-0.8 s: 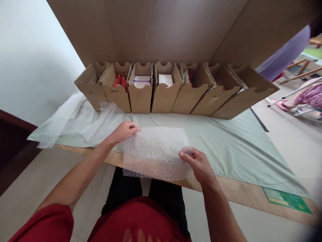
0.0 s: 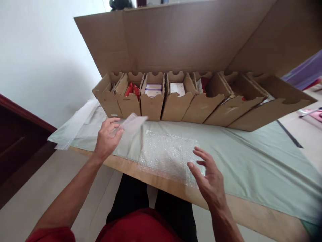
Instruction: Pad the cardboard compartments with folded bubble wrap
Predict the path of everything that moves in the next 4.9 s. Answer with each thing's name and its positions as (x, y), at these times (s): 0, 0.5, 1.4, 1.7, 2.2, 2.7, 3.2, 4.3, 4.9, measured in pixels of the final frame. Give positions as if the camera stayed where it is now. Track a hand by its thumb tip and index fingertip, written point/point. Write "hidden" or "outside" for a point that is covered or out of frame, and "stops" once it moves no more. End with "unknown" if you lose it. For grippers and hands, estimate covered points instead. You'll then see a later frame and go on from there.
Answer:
clear bubble wrap sheet: (169, 157) (169, 157) (169, 157) (169, 157) (169, 157) (169, 157) (169, 157) (184, 165) (183, 167)
clear bubble wrap sheet: (128, 131) (154, 166) (158, 177) (167, 179) (177, 176) (181, 163) (170, 158) stops
left hand: (122, 128)/(122, 129) (146, 160)/(149, 162) (130, 162)/(130, 167) (137, 161)/(135, 164) (139, 172)/(142, 165) (150, 155)/(145, 159) (147, 150)/(143, 154) (153, 165)/(154, 161) (160, 178)/(161, 171)
right hand: (190, 161)/(192, 151) (165, 164)/(168, 159) (187, 189)/(180, 183) (196, 195)/(188, 189) (220, 197)/(191, 174) (207, 164)/(202, 155) (191, 155)/(192, 148) (201, 184)/(195, 176) (190, 176)/(188, 181)

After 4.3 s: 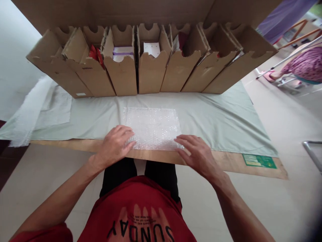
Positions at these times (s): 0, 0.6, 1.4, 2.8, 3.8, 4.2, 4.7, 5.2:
clear bubble wrap sheet: (152, 129) (153, 129) (158, 134) (154, 129) (156, 130) (164, 128) (156, 126) (147, 130)
clear bubble wrap sheet: (152, 129) (152, 127) (157, 132) (154, 128) (154, 129) (162, 127) (155, 126) (150, 129)
left hand: (133, 139)/(135, 135) (142, 149)/(143, 142) unknown
right hand: (178, 145)/(173, 140) (170, 141)/(168, 146) (176, 140)/(178, 143) (176, 131)/(181, 121) (171, 143)/(167, 142) (180, 136)/(174, 136) (154, 148)/(149, 148) (160, 151)/(154, 140)

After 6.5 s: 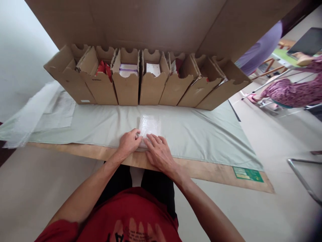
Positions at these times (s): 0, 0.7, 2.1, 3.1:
clear bubble wrap sheet: (149, 130) (147, 133) (148, 150) (150, 163)
clear bubble wrap sheet: (149, 130) (147, 133) (148, 150) (150, 163)
cardboard bin with snack packets: (179, 81) (179, 81) (180, 80) (167, 121)
left hand: (141, 137)/(141, 133) (135, 138)/(135, 133) (148, 142)/(149, 138) (142, 161)/(143, 153)
right hand: (149, 149)/(143, 140) (148, 140)/(146, 140) (183, 81)/(183, 79) (207, 103)/(200, 102)

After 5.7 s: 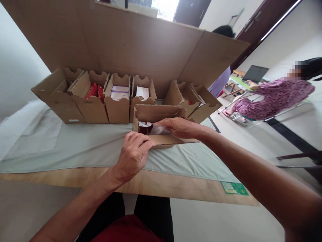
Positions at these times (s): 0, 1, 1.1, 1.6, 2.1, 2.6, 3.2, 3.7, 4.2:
cardboard bin with snack packets: (164, 128) (162, 128) (163, 128) (162, 130) (165, 133) (161, 130) (143, 132) (141, 137) (152, 138)
left hand: (145, 146)/(155, 146) (144, 147)/(155, 148) (145, 147)/(155, 147) (144, 146)/(154, 145) (138, 143)/(139, 129) unknown
right hand: (168, 129)/(153, 128) (166, 128)/(161, 131) (167, 131)/(159, 133) (166, 133)/(153, 134) (199, 124)/(190, 121) (189, 128)/(185, 116) (179, 130)/(175, 116) (181, 140)/(176, 124) (186, 138)/(177, 127)

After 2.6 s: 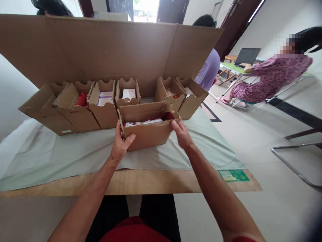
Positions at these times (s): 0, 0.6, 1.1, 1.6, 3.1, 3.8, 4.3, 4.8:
long bubble wrap sheet: (15, 147) (15, 147) (15, 147) (15, 147) (15, 147) (15, 147) (15, 147) outside
cardboard bin with snack packets: (148, 128) (127, 132) (123, 137) (135, 137) (153, 124) (153, 104) stops
right hand: (172, 121)/(170, 111) (157, 125)/(155, 112) (159, 133)/(156, 119) (165, 131)/(160, 122) unknown

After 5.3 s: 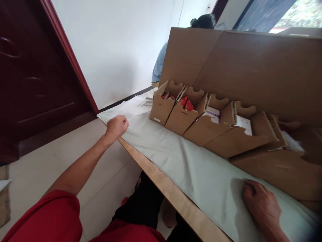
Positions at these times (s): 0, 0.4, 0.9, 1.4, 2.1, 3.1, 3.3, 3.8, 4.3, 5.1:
long bubble wrap sheet: (128, 111) (182, 174) (221, 215) (211, 199) (219, 198) (211, 201) stops
cardboard bin with white box: (241, 132) (241, 132) (241, 132) (241, 132) (241, 132) (241, 132) (241, 132) (239, 139) (292, 204) outside
left hand: (126, 123)/(127, 125) (206, 197)/(206, 192) (182, 189)/(187, 191) (187, 193)/(192, 192) (203, 186)/(203, 181) (164, 171)/(166, 155) (176, 169)/(179, 158) (184, 157)/(185, 158) (182, 158)/(182, 158) (245, 186)/(251, 181)
right hand: (245, 184)/(241, 183) (223, 197)/(205, 181) (258, 220)/(251, 211) (215, 208)/(206, 207) (239, 213)/(226, 198) outside outside/(287, 226) (250, 149)/(241, 143) outside outside

